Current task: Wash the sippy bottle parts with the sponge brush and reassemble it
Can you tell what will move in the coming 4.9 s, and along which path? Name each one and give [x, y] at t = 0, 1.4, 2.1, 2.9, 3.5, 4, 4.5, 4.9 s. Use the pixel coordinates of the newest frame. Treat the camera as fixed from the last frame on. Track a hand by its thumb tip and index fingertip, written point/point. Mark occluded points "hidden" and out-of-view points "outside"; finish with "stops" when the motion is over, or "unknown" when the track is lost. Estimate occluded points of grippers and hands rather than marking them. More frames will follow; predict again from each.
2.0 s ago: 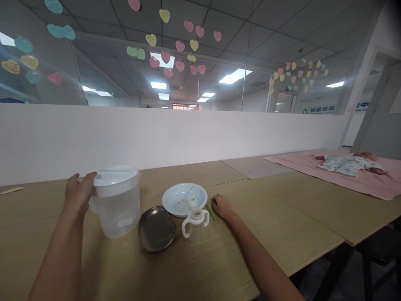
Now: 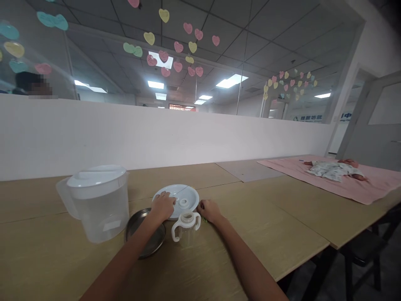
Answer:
yellow sponge brush with green handle: [204, 217] [189, 184] [183, 192] [182, 202] [192, 179] [182, 193] [182, 198] [197, 179]
bottle straw with disc and white weighted ball: hidden [170, 193] [163, 177] [167, 181] [165, 175] [165, 183] [171, 180] [167, 177]
left hand: [170, 205]/[175, 206] [172, 182]/[174, 184] [164, 177]/[165, 176] [167, 177]/[169, 177] [164, 175]/[166, 176] [166, 175]/[168, 177] [170, 175]/[173, 179] [168, 174]/[172, 177]
right hand: [199, 206]/[201, 209] [201, 195]/[198, 191] [205, 196]/[194, 191] [203, 197]/[195, 194] [201, 196]/[198, 191] [207, 196]/[197, 192] [205, 196]/[197, 192] [203, 195]/[200, 187]

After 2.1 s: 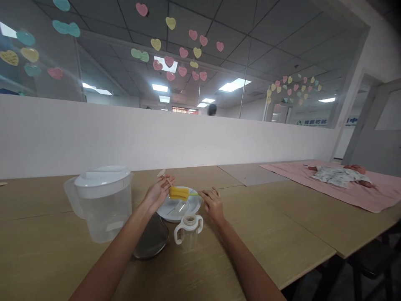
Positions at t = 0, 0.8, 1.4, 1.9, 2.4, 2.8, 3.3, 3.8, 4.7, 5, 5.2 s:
yellow sponge brush with green handle: [185, 194] [185, 204] [195, 181] [185, 195] [185, 201] [200, 182] [186, 200] [192, 189] [190, 185] [185, 205] [187, 194]
bottle straw with disc and white weighted ball: [167, 179] [170, 183] [169, 177] [168, 185] [175, 182] [170, 178] [172, 184] [171, 184] [170, 182] [168, 181] [173, 180]
left hand: [168, 179]/[169, 177] [170, 179]/[172, 179] [167, 176]/[169, 178] [169, 176]/[171, 179] [173, 177]/[176, 181] [172, 176]/[175, 179] stops
right hand: [208, 199]/[197, 194] [205, 200]/[198, 197] [203, 199]/[200, 194] [209, 199]/[200, 195] [208, 199]/[199, 195] [206, 198]/[203, 190] [206, 198]/[199, 194] [213, 195]/[206, 191] [206, 198]/[202, 193] stops

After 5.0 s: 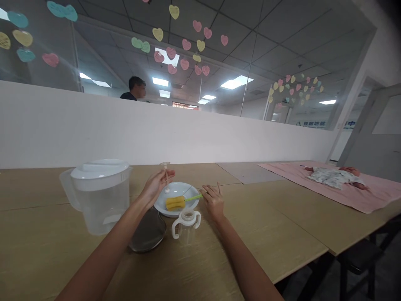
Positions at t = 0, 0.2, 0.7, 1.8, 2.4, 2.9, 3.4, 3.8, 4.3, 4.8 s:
yellow sponge brush with green handle: [182, 201] [185, 190] [195, 178] [191, 180] [192, 178] [192, 179] [192, 178] [191, 180] stops
bottle straw with disc and white weighted ball: [167, 176] [172, 176] [168, 177] [169, 177] [169, 181] [166, 183] [163, 181] [159, 179] [160, 174] [157, 176]
left hand: [166, 170]/[171, 172] [168, 170]/[172, 173] [167, 170]/[172, 172] [168, 171]/[174, 174] [179, 177]/[176, 182] [172, 177]/[172, 180] [169, 171]/[169, 173] [160, 173]/[160, 176] [162, 166]/[165, 166] [158, 171]/[158, 176]

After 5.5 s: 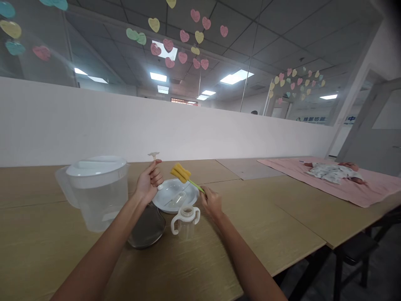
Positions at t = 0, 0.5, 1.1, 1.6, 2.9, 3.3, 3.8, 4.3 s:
bottle straw with disc and white weighted ball: [155, 169] [154, 169] [156, 168] [153, 168] [157, 178] [156, 171] stops
left hand: [157, 162]/[160, 162] [156, 164]/[158, 166] [157, 164]/[158, 163] [156, 163]/[157, 164] [159, 168]/[151, 175] [159, 167]/[158, 168] [161, 165]/[164, 163] [161, 169]/[153, 172]

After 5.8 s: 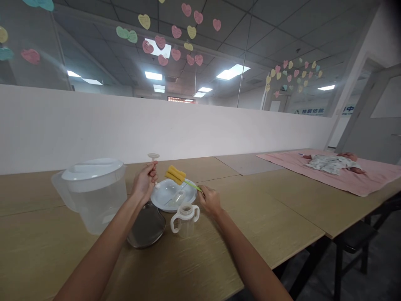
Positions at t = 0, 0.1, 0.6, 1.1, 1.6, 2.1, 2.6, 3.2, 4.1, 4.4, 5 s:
bottle straw with disc and white weighted ball: [154, 169] [153, 169] [153, 170] [156, 170] [146, 172] [144, 173] [144, 176] [143, 176] [137, 177] [138, 175] [151, 169]
left hand: [156, 165]/[157, 164] [156, 164]/[156, 163] [156, 164]/[158, 163] [158, 164]/[161, 164] [146, 166]/[144, 174] [154, 171]/[143, 176] [159, 164]/[147, 175] [161, 173]/[143, 178] [154, 173]/[140, 180] [156, 171]/[140, 178] [160, 174]/[151, 177]

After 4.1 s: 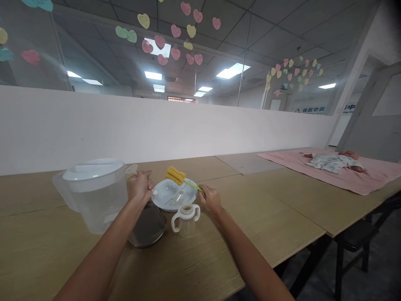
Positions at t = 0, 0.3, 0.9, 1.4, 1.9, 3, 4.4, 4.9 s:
bottle straw with disc and white weighted ball: [138, 176] [139, 175] [153, 169] [142, 207] [140, 218] [139, 223] [135, 216] [135, 216]
clear bottle cap: [179, 196] [179, 196] [179, 196] [179, 196] [179, 196] [179, 196] hidden [166, 166]
left hand: [155, 172]/[140, 179] [156, 170]/[141, 177] [160, 173]/[151, 177] [152, 198]/[145, 204] [149, 208]/[146, 211] [149, 202]/[141, 209] [182, 198]/[182, 190] [164, 165]/[163, 163]

